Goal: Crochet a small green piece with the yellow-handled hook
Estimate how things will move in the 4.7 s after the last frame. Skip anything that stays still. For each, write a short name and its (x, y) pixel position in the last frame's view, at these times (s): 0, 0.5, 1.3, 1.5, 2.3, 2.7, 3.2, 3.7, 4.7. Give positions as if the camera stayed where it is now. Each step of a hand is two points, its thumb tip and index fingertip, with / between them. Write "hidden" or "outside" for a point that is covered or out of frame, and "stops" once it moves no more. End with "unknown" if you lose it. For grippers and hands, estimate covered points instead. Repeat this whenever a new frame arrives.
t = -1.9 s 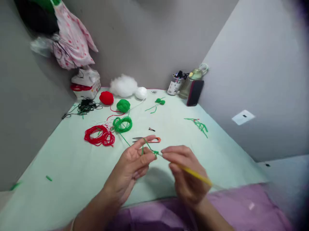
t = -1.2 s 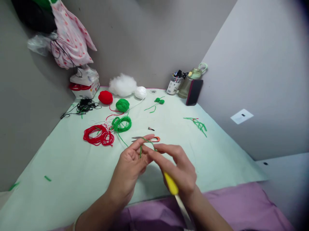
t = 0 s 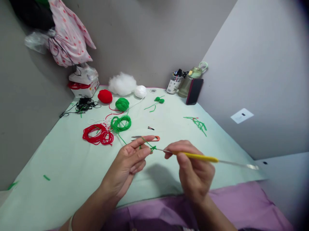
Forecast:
yellow-handled crochet hook: (197, 157) (171, 180) (194, 161) (171, 186) (194, 150) (186, 145) (185, 173) (178, 174) (186, 146)
right hand: (174, 152)/(165, 149) (159, 158)/(151, 152) (171, 155)/(161, 152) (160, 162)/(150, 158) (175, 146)/(168, 146) (172, 144)/(164, 146) (166, 156)/(156, 152) (159, 157)/(151, 152) (172, 146)/(166, 146)

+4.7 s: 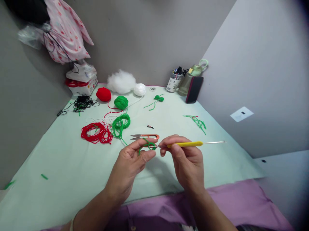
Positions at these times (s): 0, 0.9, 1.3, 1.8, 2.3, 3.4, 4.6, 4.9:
yellow-handled crochet hook: (186, 144) (190, 147) (195, 148) (193, 150) (193, 150) (190, 142) (196, 168) (192, 170)
small green crochet piece with working yarn: (152, 146) (152, 148) (150, 148) (152, 150) (152, 150) (153, 154) (154, 153) (155, 152)
left hand: (160, 149)/(157, 141) (157, 148)/(152, 143) (157, 148)/(152, 145) (156, 148)/(152, 145) (157, 149)/(152, 143) (159, 155)/(154, 144) (157, 153)/(149, 152) (159, 153)/(150, 149)
right hand: (172, 144)/(165, 144) (174, 144)/(167, 145) (179, 144)/(172, 144) (175, 147)/(167, 148) (175, 148)/(167, 148) (179, 142)/(172, 147) (170, 160)/(161, 158) (167, 159)/(158, 155)

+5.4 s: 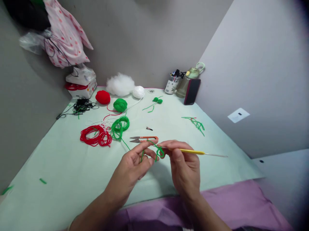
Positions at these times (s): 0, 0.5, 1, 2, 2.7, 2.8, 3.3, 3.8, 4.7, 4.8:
yellow-handled crochet hook: (190, 151) (182, 183) (190, 181) (181, 177) (184, 152) (184, 152) (177, 148) (177, 145) (178, 154) (178, 156)
small green crochet piece with working yarn: (160, 153) (156, 152) (152, 154) (153, 152) (155, 153) (155, 153) (157, 155) (162, 151) (155, 154) (154, 154)
left hand: (158, 155)/(158, 142) (161, 151)/(156, 136) (155, 150)/(150, 136) (158, 150)/(155, 138) (159, 154)/(157, 141) (159, 155)/(157, 141) (154, 150)/(156, 141) (152, 151)/(156, 144) (152, 151)/(152, 142) (151, 153)/(151, 141)
right hand: (173, 148)/(166, 149) (162, 160)/(157, 155) (163, 165)/(154, 163) (158, 160)/(149, 154) (166, 150)/(160, 151) (165, 150)/(159, 151) (157, 152)/(162, 151) (163, 148)/(167, 148) (155, 154)/(160, 153) (153, 154)/(157, 154)

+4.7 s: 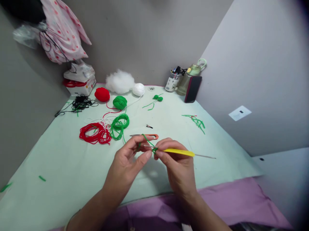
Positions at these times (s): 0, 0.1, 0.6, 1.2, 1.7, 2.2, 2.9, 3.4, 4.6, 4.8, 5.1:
yellow-handled crochet hook: (179, 151) (178, 153) (174, 151) (171, 148) (171, 148) (172, 148) (174, 146) (176, 148) (183, 149) (186, 149) (188, 154)
small green crochet piece with working yarn: (155, 151) (154, 152) (152, 156) (153, 156) (153, 155) (153, 153) (158, 148) (156, 149) (162, 151) (164, 150) (161, 147)
left hand: (152, 149)/(152, 139) (150, 151)/(151, 138) (149, 153)/(154, 140) (151, 156)/(155, 139) (152, 157)/(153, 138) (153, 151)/(153, 137) (154, 153)/(150, 135) (154, 150)/(151, 138) (104, 108)/(124, 116) (115, 135)/(147, 168) (163, 147)/(158, 134)
right hand: (154, 152)/(160, 151) (153, 152)/(157, 152) (151, 154)/(157, 154) (152, 153)/(157, 153) (152, 153)/(158, 153) (153, 151)/(158, 152) (160, 146)/(163, 146) (158, 147)/(162, 146) (163, 148)/(169, 149) (166, 145)/(171, 147) (162, 145)/(168, 147)

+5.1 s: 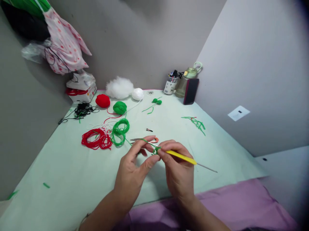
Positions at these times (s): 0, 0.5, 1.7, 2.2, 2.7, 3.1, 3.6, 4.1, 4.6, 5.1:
yellow-handled crochet hook: (182, 157) (180, 154) (188, 165) (182, 156) (181, 171) (180, 169) (181, 165) (182, 175) (176, 181) (171, 180)
small green crochet piece with working yarn: (156, 151) (152, 152) (148, 152) (153, 153) (151, 154) (151, 154) (151, 152) (152, 150) (149, 155) (151, 150)
left hand: (159, 151)/(154, 138) (153, 150)/(149, 135) (152, 148)/(153, 139) (154, 152)/(154, 142) (153, 152)/(151, 141) (153, 152)/(152, 141) (145, 145)/(147, 139) (148, 145)/(144, 139) (151, 147)/(148, 134) (154, 150)/(145, 130)
right hand: (157, 149)/(163, 151) (161, 150)/(155, 149) (164, 157)/(156, 153) (162, 153)/(155, 152) (160, 157)/(150, 154) (160, 159)/(150, 155) (160, 157)/(152, 155) (161, 159)/(151, 155) (157, 161)/(148, 154) (156, 157)/(149, 151)

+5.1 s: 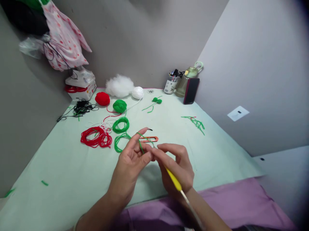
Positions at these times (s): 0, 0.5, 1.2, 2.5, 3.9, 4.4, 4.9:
yellow-handled crochet hook: (173, 178) (186, 146) (166, 184) (184, 143) (183, 144) (184, 148) (190, 146)
left hand: (156, 148)/(147, 128) (149, 146)/(147, 131) (154, 147)/(149, 132) (153, 146)/(153, 136) (153, 147)/(153, 137) (156, 147)/(156, 139) (154, 145)/(156, 140)
right hand: (158, 156)/(151, 149) (175, 145)/(167, 146) (156, 162)/(147, 157) (172, 143)/(163, 146) (171, 146)/(162, 148) (170, 147)/(161, 148) (175, 145)/(168, 144)

